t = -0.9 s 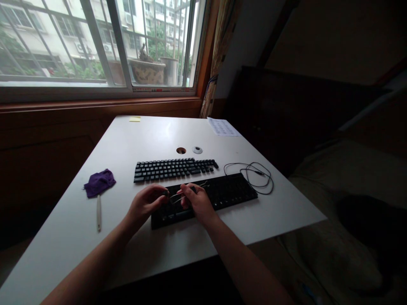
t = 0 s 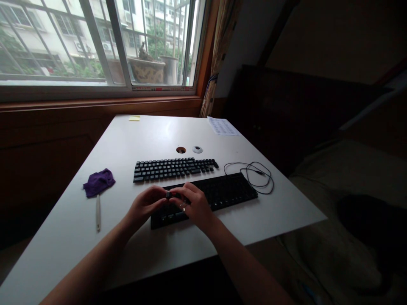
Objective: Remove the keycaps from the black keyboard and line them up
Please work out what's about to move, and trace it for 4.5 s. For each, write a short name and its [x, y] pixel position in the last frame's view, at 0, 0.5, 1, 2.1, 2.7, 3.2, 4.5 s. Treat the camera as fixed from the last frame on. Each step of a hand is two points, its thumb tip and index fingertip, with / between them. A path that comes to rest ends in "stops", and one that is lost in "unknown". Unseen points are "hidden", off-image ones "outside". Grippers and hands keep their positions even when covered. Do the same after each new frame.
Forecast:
wire keycap puller: [182, 206] [204, 179] [220, 170] [223, 178] stops
small black keycap: [169, 195] [199, 179] [217, 170] stops
right hand: [172, 201]/[170, 193] [202, 182]/[200, 180] [220, 172]/[217, 171] [221, 175]/[216, 172] stops

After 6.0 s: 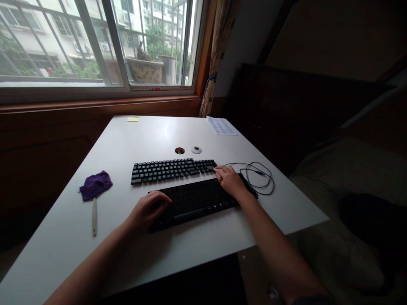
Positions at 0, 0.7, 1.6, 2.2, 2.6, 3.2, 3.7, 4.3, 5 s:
wire keycap puller: [221, 177] [218, 177] [215, 178] [217, 177] [217, 177] [216, 177] [219, 175] [221, 174] [271, 183]
right hand: [218, 175]/[213, 170] [215, 175]/[210, 170] [211, 176]/[206, 171] [216, 174]/[210, 169] [216, 175]/[210, 169] [216, 175]/[210, 169] [220, 174]/[215, 169] [221, 171]/[217, 166] [262, 177]/[261, 184]

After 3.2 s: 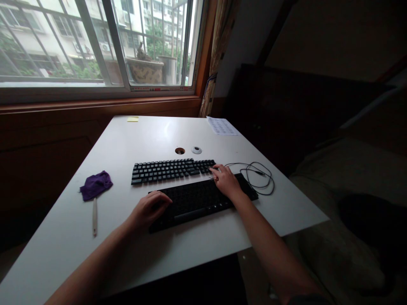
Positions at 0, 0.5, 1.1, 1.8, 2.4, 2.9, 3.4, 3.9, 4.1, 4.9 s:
wire keycap puller: [216, 177] [219, 176] [222, 174] [271, 183] [264, 187] [262, 185] [267, 191] [264, 189] [262, 186] [269, 188]
right hand: [216, 175]/[210, 169] [220, 174]/[215, 170] [221, 171]/[217, 166] [262, 177]/[261, 184] [254, 185]/[257, 192] [252, 184]/[255, 191] [258, 187]/[260, 195] [255, 186]/[257, 192] [253, 186]/[255, 190] [258, 185]/[259, 193]

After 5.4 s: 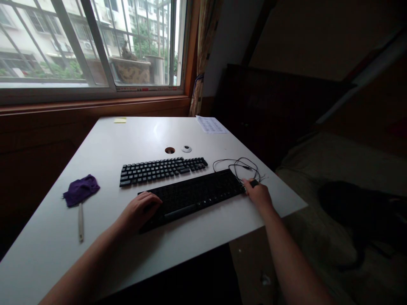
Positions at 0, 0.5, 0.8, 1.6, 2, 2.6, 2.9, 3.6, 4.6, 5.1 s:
wire keycap puller: [254, 183] [256, 182] [257, 183] [256, 182] [248, 182] [259, 184] [262, 182] [241, 179] [243, 183] [245, 188]
right hand: [244, 181]/[245, 188] [246, 179]/[245, 187] [246, 180]/[246, 188] [246, 179]/[246, 185] [240, 182]/[244, 186] [247, 182]/[248, 187] [251, 179]/[251, 184] [238, 184]/[243, 187] [239, 185]/[241, 187] [248, 195]/[239, 187]

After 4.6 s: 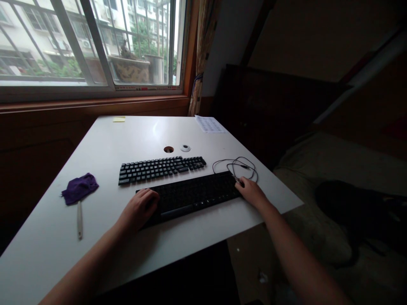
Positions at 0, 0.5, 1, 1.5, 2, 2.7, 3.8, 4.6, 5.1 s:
wire keycap puller: [240, 182] [243, 187] [245, 188] [245, 187] [248, 185] [211, 165] stops
long black keycap: hidden hidden hidden [241, 188] [243, 186] [211, 168] stops
right hand: [237, 184]/[239, 186] [245, 194]/[236, 186] [246, 193]/[237, 187] [245, 193]/[236, 186] [246, 189]/[239, 181] [211, 171]/[207, 165] stops

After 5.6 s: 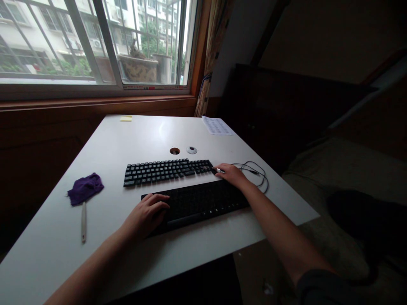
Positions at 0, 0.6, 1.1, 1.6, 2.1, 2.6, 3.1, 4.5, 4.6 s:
wire keycap puller: [220, 171] [219, 171] [219, 171] [221, 171] [221, 171] [231, 170] [239, 196] stops
left hand: [163, 210]/[169, 209] [163, 210]/[168, 210] [163, 210]/[169, 210] [163, 210]/[169, 210] [163, 210]/[169, 209] [163, 210]/[169, 210] [155, 202]/[160, 202] [132, 186]/[137, 184] [135, 187]/[139, 185]
right hand: [217, 174]/[213, 169] [217, 174]/[213, 169] [216, 174]/[213, 169] [217, 173]/[213, 169] [217, 173]/[213, 170] [225, 170]/[222, 168] [237, 196]/[232, 191] [238, 193]/[237, 192] [236, 193]/[236, 193]

